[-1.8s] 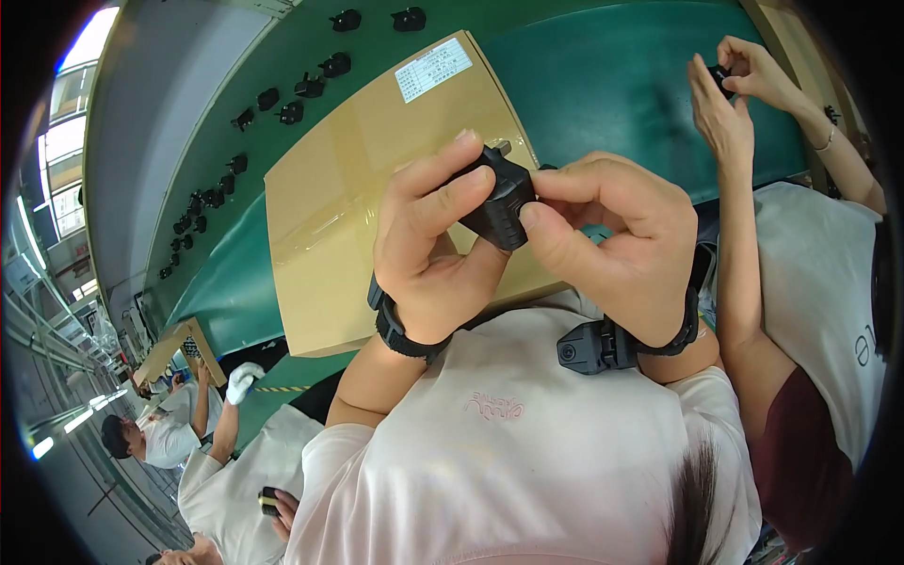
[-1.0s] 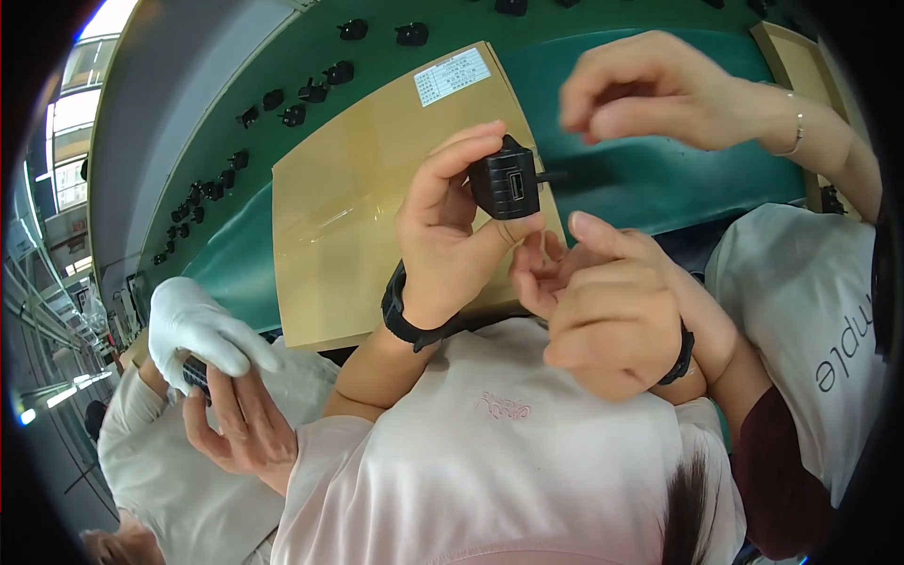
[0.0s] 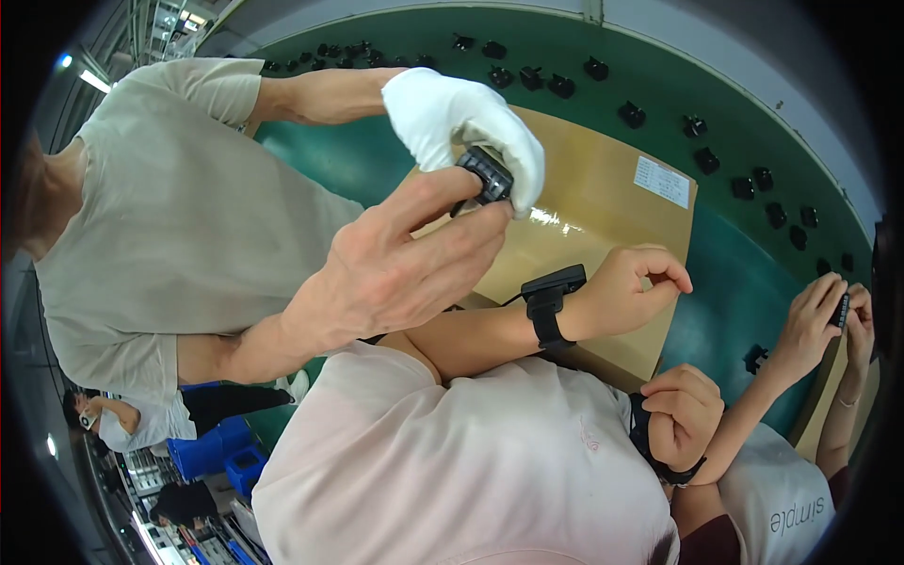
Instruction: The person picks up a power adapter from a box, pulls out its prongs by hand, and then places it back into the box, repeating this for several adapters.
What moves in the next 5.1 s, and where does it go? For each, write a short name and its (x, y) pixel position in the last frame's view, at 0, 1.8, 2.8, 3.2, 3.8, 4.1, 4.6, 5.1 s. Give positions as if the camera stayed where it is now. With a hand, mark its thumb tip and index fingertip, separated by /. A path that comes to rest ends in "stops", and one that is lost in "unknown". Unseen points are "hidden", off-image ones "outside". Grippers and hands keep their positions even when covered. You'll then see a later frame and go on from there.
black power adapter with yellow tape: (483, 177) (643, 266) (686, 300) (685, 290) (538, 87) (527, 90) (863, 296) (863, 296)
left hand: (674, 285)/(683, 289) (600, 298)/(621, 236) (703, 273)/(743, 224) (728, 277)/(752, 206) (620, 100)/(550, 55) (578, 72)/(505, 44) (589, 152)/(532, 106) (601, 168)/(584, 134)
right hand: (661, 406)/(655, 404) (640, 278)/(657, 222) (702, 307)/(720, 354) (698, 344)/(725, 362) (744, 316)/(757, 353) (743, 294)/(753, 328) (739, 277)/(753, 299) (727, 283)/(736, 295)

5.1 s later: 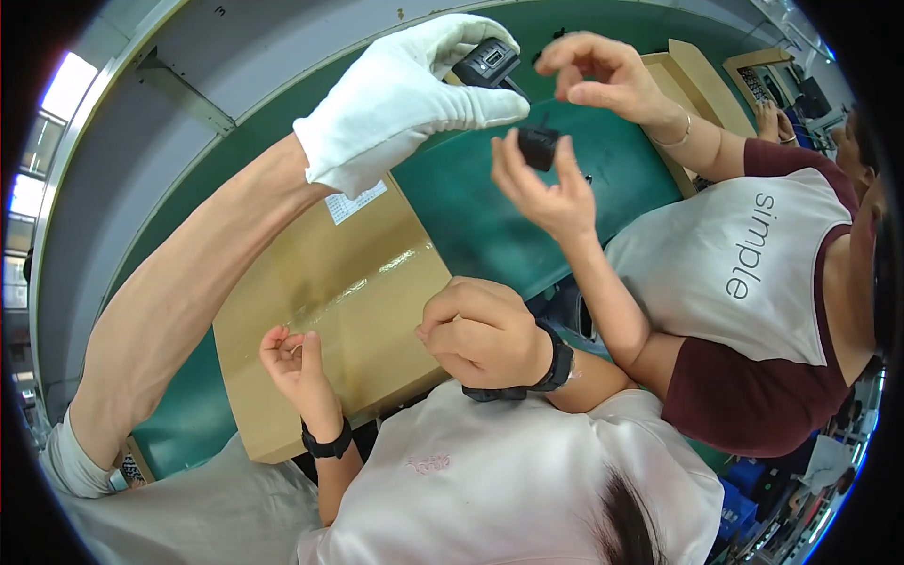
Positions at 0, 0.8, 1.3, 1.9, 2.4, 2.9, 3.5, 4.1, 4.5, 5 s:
cardboard box with hinged lid: (332, 304) (332, 304) (339, 311) (328, 335) (326, 311) (327, 326) (334, 313) (347, 314) stops
black power adapter: hidden hidden hidden hidden hidden hidden hidden (443, 299) (410, 310) (414, 325)
left hand: (311, 329)/(282, 322) (366, 319)/(328, 279) (298, 426)/(249, 402) (209, 443)/(157, 429) (142, 397)/(113, 375) (178, 431)/(137, 410) (246, 441)/(191, 420) (477, 351)/(398, 254) (417, 336)/(399, 268) (420, 341)/(416, 275)
right hand: (432, 329)/(439, 340) (470, 322)/(484, 332) (452, 314)/(453, 277) (487, 224)/(463, 214) (426, 290)/(427, 282) (406, 266)/(405, 260) (402, 252)/(404, 258) (471, 285)/(470, 280) (451, 298)/(453, 295) (443, 330)/(461, 319)

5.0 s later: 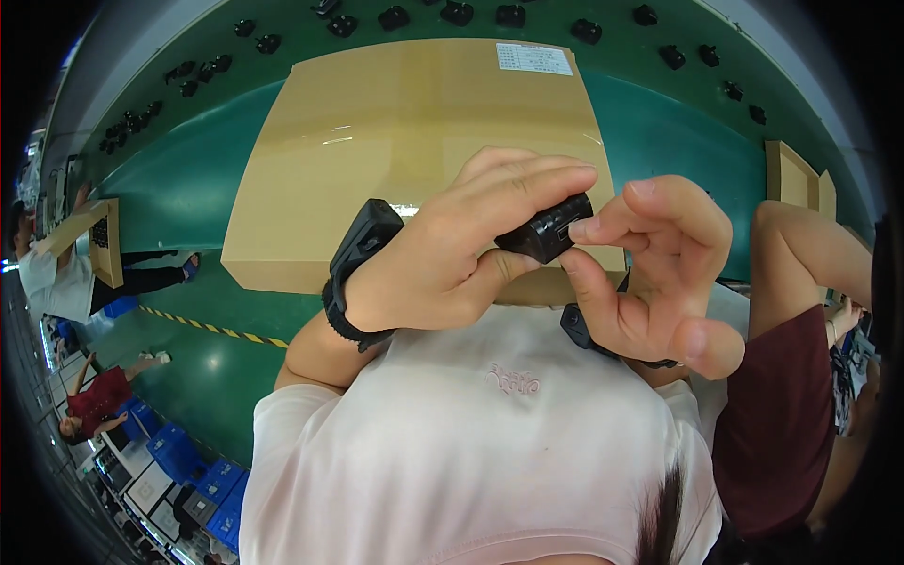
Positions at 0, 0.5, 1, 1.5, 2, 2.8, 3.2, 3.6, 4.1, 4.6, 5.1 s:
cardboard box with hinged lid: (428, 167) (428, 167) (428, 167) (428, 167) (428, 167) (428, 167) (428, 167) (428, 167) (552, 143) (602, 131) (589, 127)
black power adapter: (545, 229) (556, 223) (581, 200) (607, 193) (632, 192) (645, 194) (636, 182) (686, 166) (659, 90) (669, 81) hidden
left hand: (523, 249)/(589, 175) (515, 246)/(599, 173) (540, 235)/(613, 160) (568, 222)/(630, 158) (591, 227)/(642, 161) (611, 221)/(656, 168) (620, 207)/(641, 155) (591, 251)/(611, 182) (465, 260)/(471, 199) (524, 99)/(468, 19) unknown
right hand: (561, 256)/(666, 280) (665, 232)/(744, 171) (597, 260)/(643, 160) (614, 237)/(662, 157) (634, 221)/(702, 153) (643, 216)/(686, 144) (640, 203)/(674, 140) (683, 165)/(674, 150) (663, 78)/(661, 93) (696, 97)/(690, 98) (596, 154)/(601, 139)

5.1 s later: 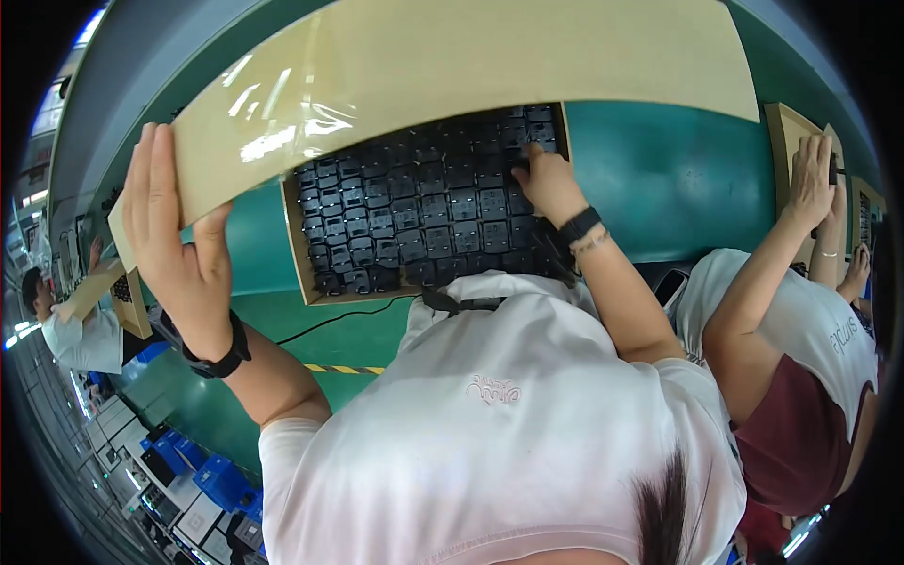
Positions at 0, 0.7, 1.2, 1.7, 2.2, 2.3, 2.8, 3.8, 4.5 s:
cardboard box with hinged lid: (436, 169) (420, 161) (435, 169) (455, 167) (412, 157) stops
black power adapter: (525, 164) (775, 180) (693, 82) (735, 51) (541, 222) (526, 236) (464, 226) (368, 295) (253, 401)
right hand: (519, 166)/(523, 146) (774, 196)/(765, 154) (666, 81)/(669, 51) (720, 54)/(715, 25) (565, 229)/(570, 188) (550, 246)/(558, 204) (488, 276)/(501, 204) (439, 312)/(392, 388) (300, 399)/(200, 478)

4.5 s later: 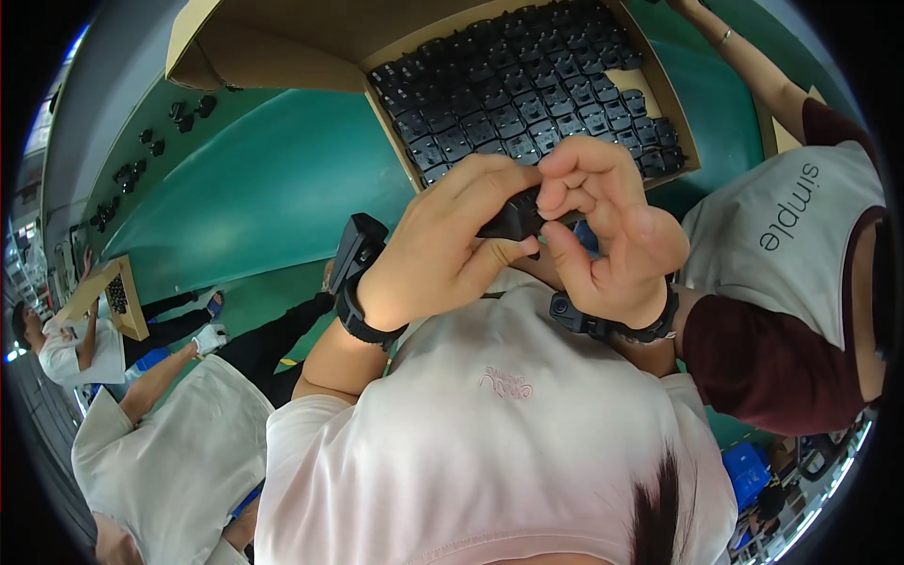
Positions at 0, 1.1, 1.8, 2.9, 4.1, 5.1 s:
cardboard box with hinged lid: (508, 92) (508, 92) (527, 134) (536, 110) (530, 82) (530, 82)
black power adapter: (516, 216) (284, 130) (189, 242) outside hidden hidden
black power adapter: hidden hidden hidden hidden (635, 59) outside
left hand: (530, 249)/(539, 179) (274, 137)/(305, 105) (169, 236)/(190, 224) outside (600, 95)/(591, 71) outside
right hand: (555, 220)/(620, 191) (509, 74)/(508, 31) (702, 101)/(712, 98) (685, 109)/(696, 91) (627, 63)/(627, 56) outside

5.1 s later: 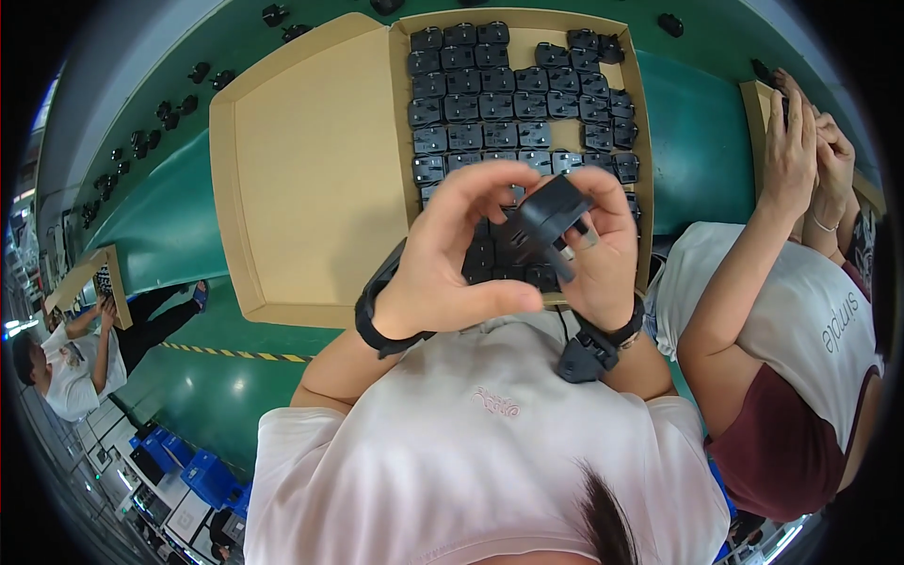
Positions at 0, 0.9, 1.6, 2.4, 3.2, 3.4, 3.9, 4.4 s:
black power adapter: (544, 219) (520, 250) (512, 258) (494, 138) outside stops
black power adapter: hidden hidden hidden hidden (538, 83) (544, 80) (530, 96) (485, 140)
left hand: (534, 268)/(531, 179) (538, 283)/(552, 204) (539, 289)/(547, 217) (529, 166)/(506, 115) (487, 190)/(492, 173) (492, 193)/(490, 170) (530, 129)/(508, 68) (514, 172)/(484, 112)
right hand: (551, 241)/(556, 187) (560, 273)/(579, 196) (551, 268)/(557, 194) (529, 152)/(503, 108) (551, 16)/(555, 7) (548, 67)/(549, 57) (548, 91)/(542, 86) (517, 135)/(550, 90)

